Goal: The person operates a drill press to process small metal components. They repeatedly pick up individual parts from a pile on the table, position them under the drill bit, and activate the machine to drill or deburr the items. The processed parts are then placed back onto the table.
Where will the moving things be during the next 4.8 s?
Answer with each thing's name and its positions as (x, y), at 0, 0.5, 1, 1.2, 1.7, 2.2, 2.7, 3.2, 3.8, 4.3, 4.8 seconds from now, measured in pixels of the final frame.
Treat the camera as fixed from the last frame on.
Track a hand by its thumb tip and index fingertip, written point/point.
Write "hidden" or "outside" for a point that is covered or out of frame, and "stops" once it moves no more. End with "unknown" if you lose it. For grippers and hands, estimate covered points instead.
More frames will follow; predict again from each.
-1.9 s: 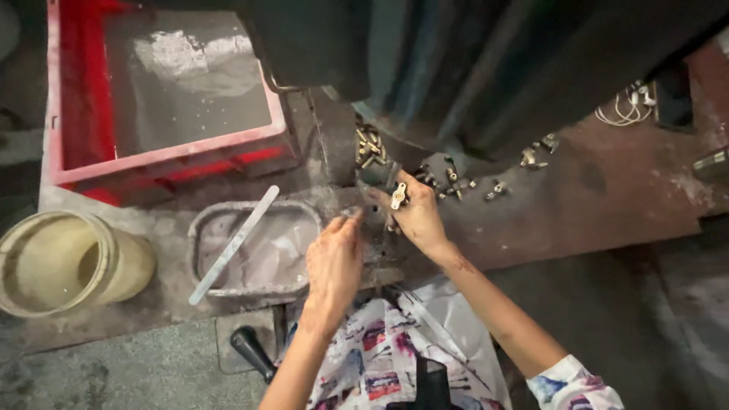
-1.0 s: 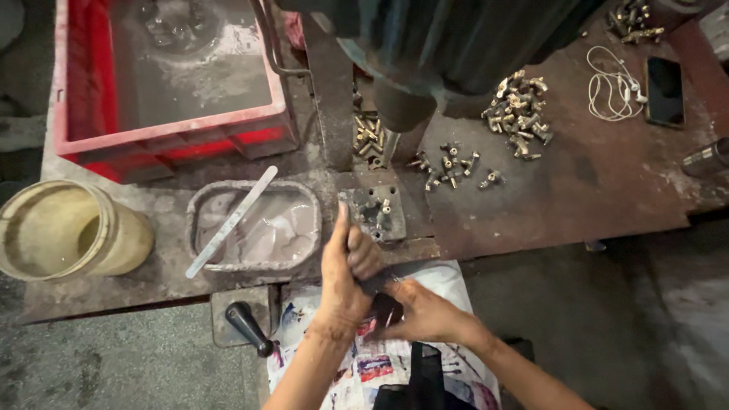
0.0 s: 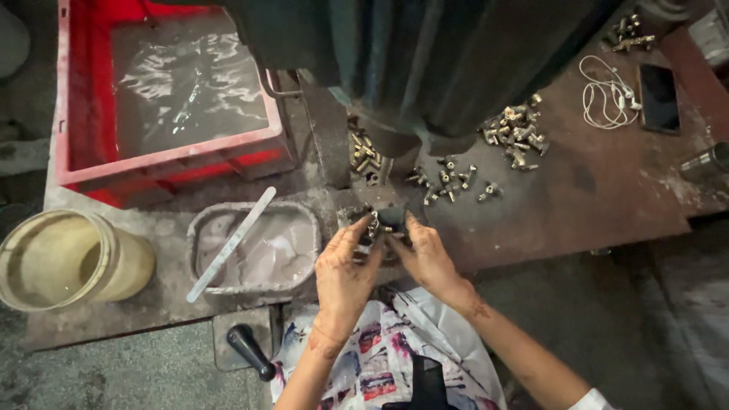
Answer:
black cylindrical part holder: (394, 218) (384, 171) (359, 187) (372, 177) (370, 180) (366, 181) (369, 167) (363, 160) (361, 160) (362, 166) (363, 180)
brass valve fitting: (374, 224) (400, 182) (384, 181) (378, 180) (395, 166) (389, 170) (387, 180) (376, 182) (374, 182) (376, 185) (378, 198)
small brass pin: hidden hidden hidden hidden hidden (425, 218) (368, 242) (303, 268) (351, 255) (370, 246) (359, 250)
left hand: (379, 243)/(366, 215) (362, 247)/(355, 220) (452, 198)/(440, 185) (443, 228)/(438, 209) (428, 254)/(441, 222) (408, 234)/(414, 215) (335, 293)/(342, 271) (297, 272)/(303, 263) (346, 271)/(342, 261) (372, 259)/(366, 247) (366, 242)/(356, 211)
right hand: (391, 238)/(392, 218) (367, 170)/(378, 177) (362, 190)/(374, 191) (353, 193)/(371, 194) (365, 202)/(376, 200) (364, 196)/(364, 184) (358, 174)/(367, 181) (353, 164)/(358, 166) (352, 168)/(360, 176) (350, 168)/(356, 176) (348, 184)/(351, 179)

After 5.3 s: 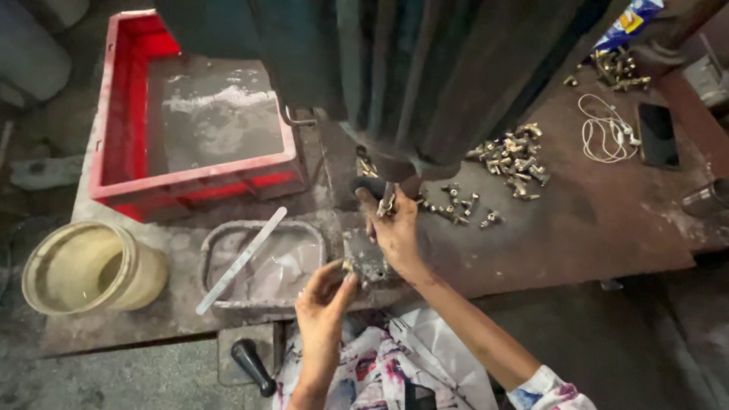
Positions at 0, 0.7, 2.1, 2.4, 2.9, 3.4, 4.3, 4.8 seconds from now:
black cylindrical part holder: (369, 188) (384, 189) (393, 205) (390, 208) (389, 195) (394, 197) (387, 187) (377, 185)
brass valve fitting: (380, 248) (380, 248) (376, 199) (368, 199) (367, 193) (369, 197) (372, 198) (361, 194)
left hand: (349, 279)/(339, 260) (348, 236)/(353, 208) (370, 220)/(367, 193) (397, 263)/(389, 220) (424, 210)/(430, 188) (425, 207)/(430, 192) (406, 262)/(429, 232) (407, 242)/(412, 218)
right hand: (357, 193)/(361, 197) (373, 217)/(377, 203) (382, 218)/(375, 207) (377, 213)/(377, 203) (378, 206)/(396, 195) (382, 208)/(397, 191) (391, 208)/(378, 201) (387, 208)/(375, 203)

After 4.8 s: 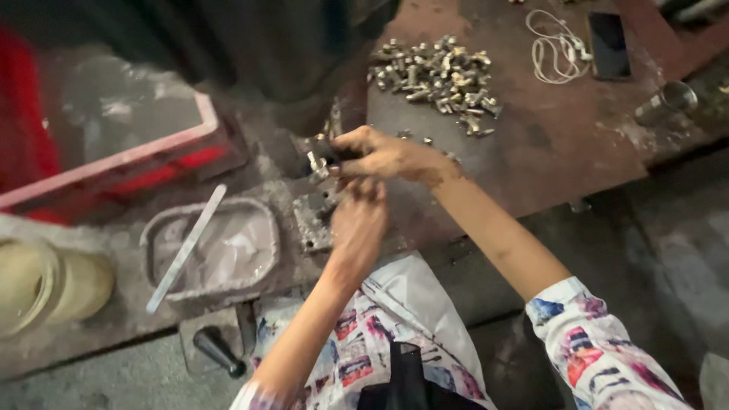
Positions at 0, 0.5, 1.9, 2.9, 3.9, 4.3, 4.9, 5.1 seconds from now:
black cylindrical part holder: (325, 153) (332, 157) (393, 169) (370, 161) (346, 181) (338, 171) stops
brass valve fitting: (318, 165) (323, 167) (357, 166) (355, 173) (329, 176) (331, 172) stops
small brass pin: hidden (422, 215) (255, 250) hidden hidden (304, 230) (312, 218) (308, 245)
left hand: (371, 210)/(373, 184) (405, 239)/(412, 215) (246, 260)/(250, 251) (319, 255)/(312, 243) (322, 250)/(318, 230) (308, 244)/(303, 227) (314, 238)/(308, 221) (313, 255)/(310, 243)
right hand: (338, 176)/(327, 173) (330, 180)/(318, 175) (377, 177)/(380, 163) (364, 175)/(369, 154) (334, 188)/(326, 185) (335, 183)/(327, 186) (337, 186)/(330, 184) (335, 182)/(328, 179)

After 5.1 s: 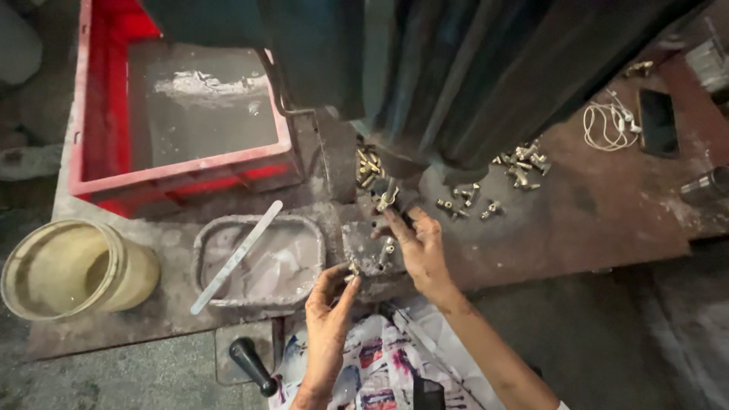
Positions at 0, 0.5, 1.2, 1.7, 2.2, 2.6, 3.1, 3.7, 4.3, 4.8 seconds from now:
black cylindrical part holder: (398, 203) (396, 200) (390, 217) (405, 282) (391, 227) (395, 205) (390, 199) (373, 196) (398, 192) (384, 202)
brass valve fitting: (386, 199) (382, 200) (382, 216) hidden hidden hidden hidden hidden hidden hidden
brass valve fitting: (387, 251) (387, 251) (387, 251) (387, 251) (380, 220) (386, 200) (371, 202) (356, 204) (374, 206) (363, 208)
left hand: (357, 283)/(352, 269) (356, 290)/(347, 272) (374, 238)/(385, 213) (377, 324)/(381, 312) (382, 239)/(376, 218) (381, 218)/(364, 195) (433, 255)/(439, 232) (546, 181)/(547, 169) (523, 185)/(525, 180) (497, 191)/(499, 185)
right hand: (389, 215)/(381, 209) (385, 209)/(379, 211) (391, 235)/(384, 217) (411, 294)/(413, 283) (388, 240)/(382, 235) (390, 222)/(383, 215) (385, 216)/(391, 201) (381, 224)/(380, 213) (403, 215)/(402, 201) (388, 220)/(384, 215)

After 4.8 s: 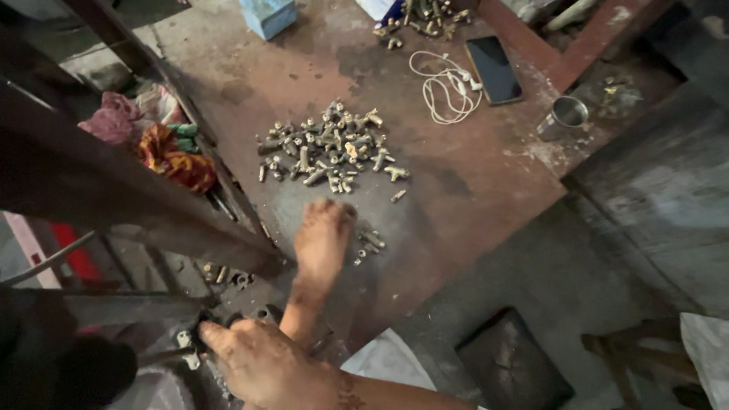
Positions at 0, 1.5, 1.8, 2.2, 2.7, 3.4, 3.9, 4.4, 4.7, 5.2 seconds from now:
black cylindrical part holder: (205, 333) (207, 330) (209, 331) (203, 339) (210, 340) (205, 325) (194, 344) (194, 346) (209, 330) (212, 324)
brass valve fitting: (188, 348) (191, 347) (190, 346) (185, 357) (186, 359) (186, 346) (181, 368) (171, 367) (180, 349) (175, 358)
left hand: (346, 221)/(346, 211) (311, 187)/(319, 177) (320, 194)/(320, 184) (319, 197)/(321, 194) (304, 302)/(305, 280) (387, 200)/(387, 185) (391, 165)/(393, 163) (304, 261)/(303, 243) (289, 294)/(287, 267) (328, 280)/(305, 255)
right hand: (218, 352)/(215, 344) (222, 357)/(205, 325) (219, 360)/(205, 327) (212, 366)/(206, 334) (212, 366)/(212, 339) (221, 349)/(212, 341) (213, 366)/(203, 357) (191, 373)/(198, 342) (201, 341)/(231, 307) (199, 358)/(208, 340)

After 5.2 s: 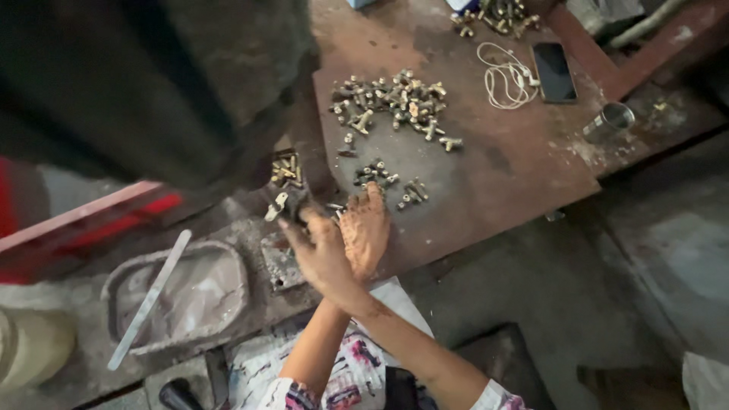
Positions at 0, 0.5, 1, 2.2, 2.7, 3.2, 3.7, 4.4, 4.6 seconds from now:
black cylindrical part holder: (295, 204) (270, 210) (260, 212) (264, 206) (262, 208) (270, 211) (275, 213) (281, 217) (284, 215)
brass valve fitting: (276, 206) (269, 214) (260, 219) (263, 214) (259, 214) (268, 217) (272, 218) (278, 227) hidden
small brass pin: hidden hidden hidden hidden hidden (264, 291) (250, 289) (226, 284) hidden
left hand: (382, 214)/(368, 187) (311, 298)/(307, 281) (325, 247)/(330, 227) (221, 316)/(224, 307) (211, 318)/(214, 305) (262, 309)/(254, 300) (277, 291)/(264, 274) (237, 293)/(219, 266) (232, 282)/(203, 257)
right hand: (281, 224)/(286, 218) (284, 230)/(271, 226) (276, 232)/(264, 230) (266, 226)/(257, 213) (262, 227)/(255, 217) (275, 225)/(270, 219) (281, 227)/(272, 220) (288, 234)/(277, 224) (297, 235)/(290, 228)

